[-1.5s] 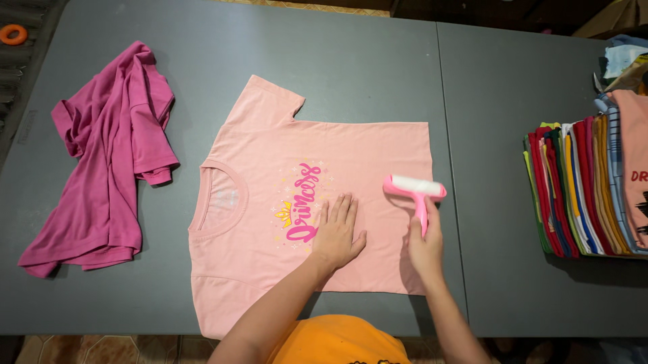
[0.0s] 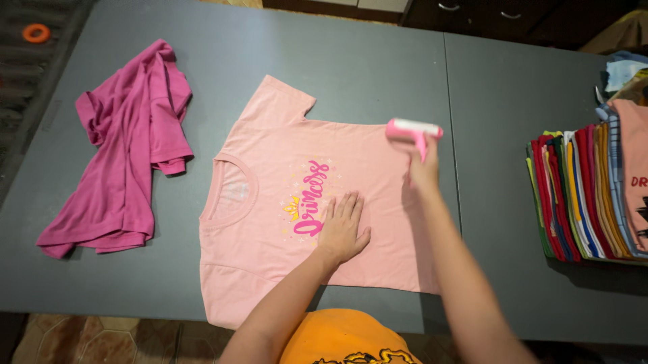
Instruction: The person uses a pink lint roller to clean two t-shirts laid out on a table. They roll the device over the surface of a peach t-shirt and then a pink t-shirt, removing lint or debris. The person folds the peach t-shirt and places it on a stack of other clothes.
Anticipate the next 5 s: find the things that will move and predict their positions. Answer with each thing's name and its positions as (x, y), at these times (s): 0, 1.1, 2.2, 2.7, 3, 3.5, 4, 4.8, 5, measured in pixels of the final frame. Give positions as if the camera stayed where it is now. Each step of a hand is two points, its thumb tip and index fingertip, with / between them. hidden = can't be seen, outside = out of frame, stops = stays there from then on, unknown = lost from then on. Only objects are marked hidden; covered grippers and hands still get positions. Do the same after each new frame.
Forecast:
pink lint roller: (415, 132) (363, 175) (308, 159) (282, 144) (285, 221) (262, 202) (207, 219) (239, 251) (265, 256)
left hand: (368, 230)/(360, 196) (370, 228)/(360, 197) (328, 254)/(329, 228) (327, 257)/(328, 230) (331, 263)/(329, 241) (338, 263)/(329, 242) (341, 266)/(334, 243) (338, 265)/(335, 251) (338, 268)/(336, 260)
right hand: (415, 150)/(425, 131) (374, 194)/(377, 173) (319, 181)/(320, 158) (292, 164)/(292, 144) (302, 232)/(297, 209) (285, 213)/(278, 192) (230, 227)/(222, 207) (269, 254)/(255, 235) (284, 258)/(273, 241)

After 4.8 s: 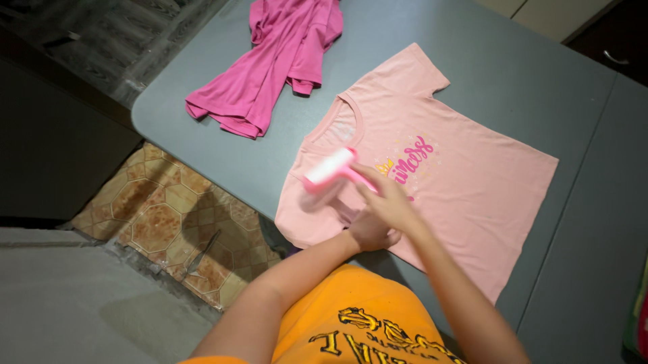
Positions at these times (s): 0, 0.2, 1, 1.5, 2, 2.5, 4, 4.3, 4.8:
pink lint roller: (332, 171) (348, 188) (440, 223) (391, 198) (359, 185) (371, 190) (498, 280) (490, 223) (487, 254)
left hand: (397, 232)/(398, 219) (395, 234)/(395, 227) (327, 145)/(331, 142) (330, 149)/(334, 145) (331, 147)/(335, 144) (333, 148)/(337, 144) (419, 202)/(429, 184) (425, 222)/(435, 186) (428, 219)/(438, 188)
right hand: (357, 185)/(350, 165) (365, 196)/(358, 179) (457, 236)/(454, 216) (424, 215)/(413, 199) (396, 201)/(383, 183) (406, 209)/(396, 190) (520, 316)/(521, 293) (489, 244)/(506, 233) (489, 274)/(504, 257)

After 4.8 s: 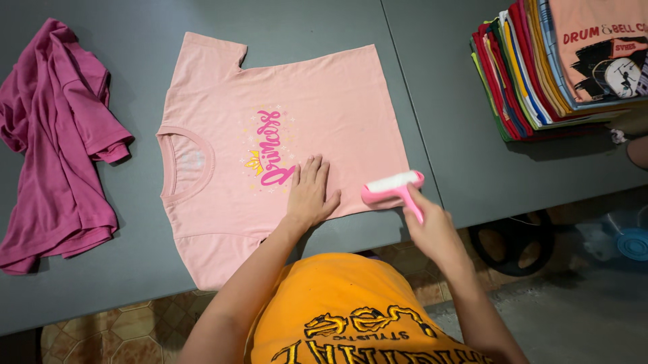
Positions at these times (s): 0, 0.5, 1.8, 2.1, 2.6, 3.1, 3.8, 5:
pink lint roller: (394, 188) (402, 191) (385, 123) (382, 152) (342, 134) (345, 137) (349, 181) (294, 135)
left hand: (338, 193)/(324, 162) (337, 193)/(325, 162) (345, 204)/(318, 162) (318, 182)/(300, 155) (269, 154)/(248, 132) (267, 154)/(247, 132) (264, 153)/(246, 134) (312, 212)/(269, 179)
right hand: (406, 204)/(408, 179) (412, 208)/(415, 184) (392, 144)/(398, 117) (393, 171)/(391, 147) (356, 149)/(357, 126) (365, 152)/(361, 130) (373, 181)/(371, 171) (312, 139)/(310, 124)

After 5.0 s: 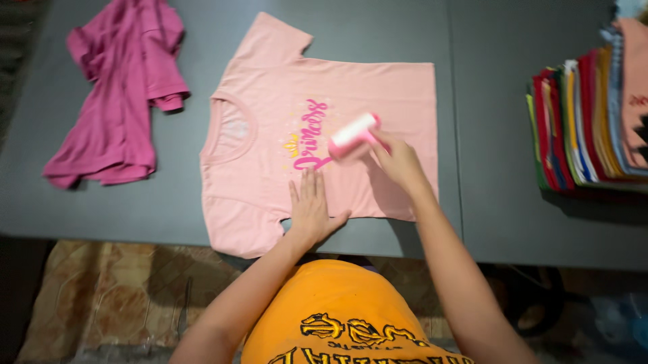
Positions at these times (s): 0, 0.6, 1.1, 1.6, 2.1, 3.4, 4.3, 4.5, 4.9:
pink lint roller: (355, 136) (361, 149) (346, 154) (273, 108) (299, 148) (307, 179) (317, 186) (239, 168) (293, 191)
left hand: (348, 214)/(317, 171) (344, 210)/(315, 175) (266, 179)/(248, 157) (256, 187)/(242, 167) (252, 186)/(242, 166) (237, 185)/(218, 164) (226, 190)/(203, 166) (218, 194)/(197, 170) (205, 219)/(186, 201)
right hand: (373, 146)/(373, 130) (378, 149)/(377, 133) (369, 158)/(366, 145) (292, 115)/(291, 101) (318, 152)/(314, 137) (326, 178)/(320, 164) (330, 185)/(323, 174) (263, 170)/(258, 156) (310, 188)/(300, 178)

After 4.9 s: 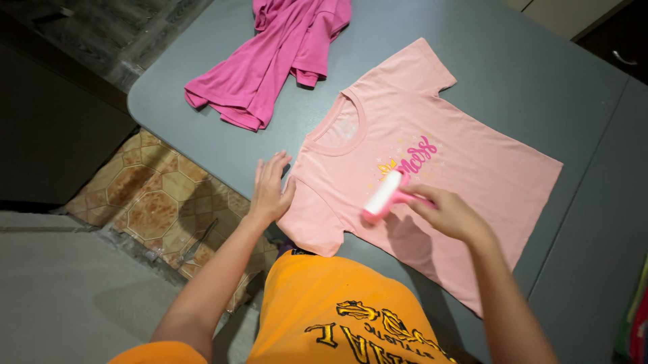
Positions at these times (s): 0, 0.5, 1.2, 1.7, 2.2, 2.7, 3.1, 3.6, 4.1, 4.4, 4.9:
pink lint roller: (387, 195) (308, 165) (310, 164) (422, 199) (419, 197) (434, 99) (441, 169) (424, 101) (388, 78) (409, 134) (421, 89)
left hand: (294, 178)/(287, 154) (281, 182)/(277, 152) (277, 181)/(276, 152) (350, 170)/(353, 143) (370, 149)/(363, 128) (385, 163)/(380, 137) (389, 162)/(385, 136) (383, 166)/(386, 153) (385, 171)/(387, 166) (386, 169)/(387, 166) (369, 122)/(365, 96)
right hand: (406, 201)/(399, 187) (330, 172)/(326, 158) (332, 174)/(329, 159) (441, 207)/(438, 192) (438, 206)/(438, 191) (439, 119)/(447, 103) (449, 186)/(458, 167) (436, 121)/(438, 109) (398, 93)/(401, 77) (423, 147)/(424, 128) (420, 109)/(429, 92)

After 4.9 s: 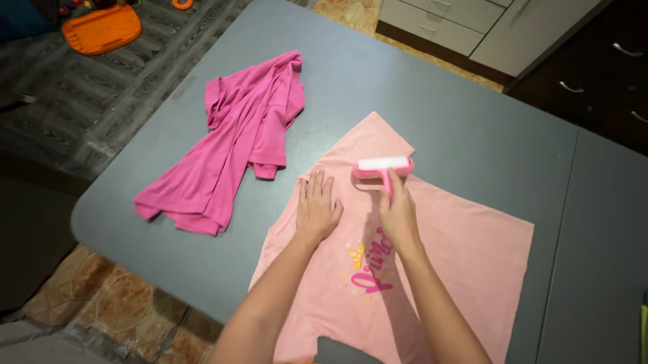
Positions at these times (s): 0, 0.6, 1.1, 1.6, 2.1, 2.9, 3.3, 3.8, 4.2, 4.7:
pink lint roller: (384, 168) (383, 151) (388, 126) (371, 119) (416, 156) (454, 177) (456, 220) (476, 254) (525, 208) (528, 205)
left hand: (339, 201)/(331, 176) (338, 201)/(328, 177) (338, 200)/(329, 176) (338, 199)/(329, 176) (337, 198)/(327, 175) (396, 252)/(388, 216) (395, 247)/(385, 212) (393, 245)/(384, 211) stops
right hand: (385, 188)/(392, 168) (388, 162)/(395, 146) (394, 147)/(397, 130) (379, 142)/(383, 125) (417, 180)/(427, 161) (450, 203)/(464, 183) (444, 243)/(462, 222) (467, 278)/(485, 259) (512, 223)/(531, 208) (521, 223)/(541, 208)

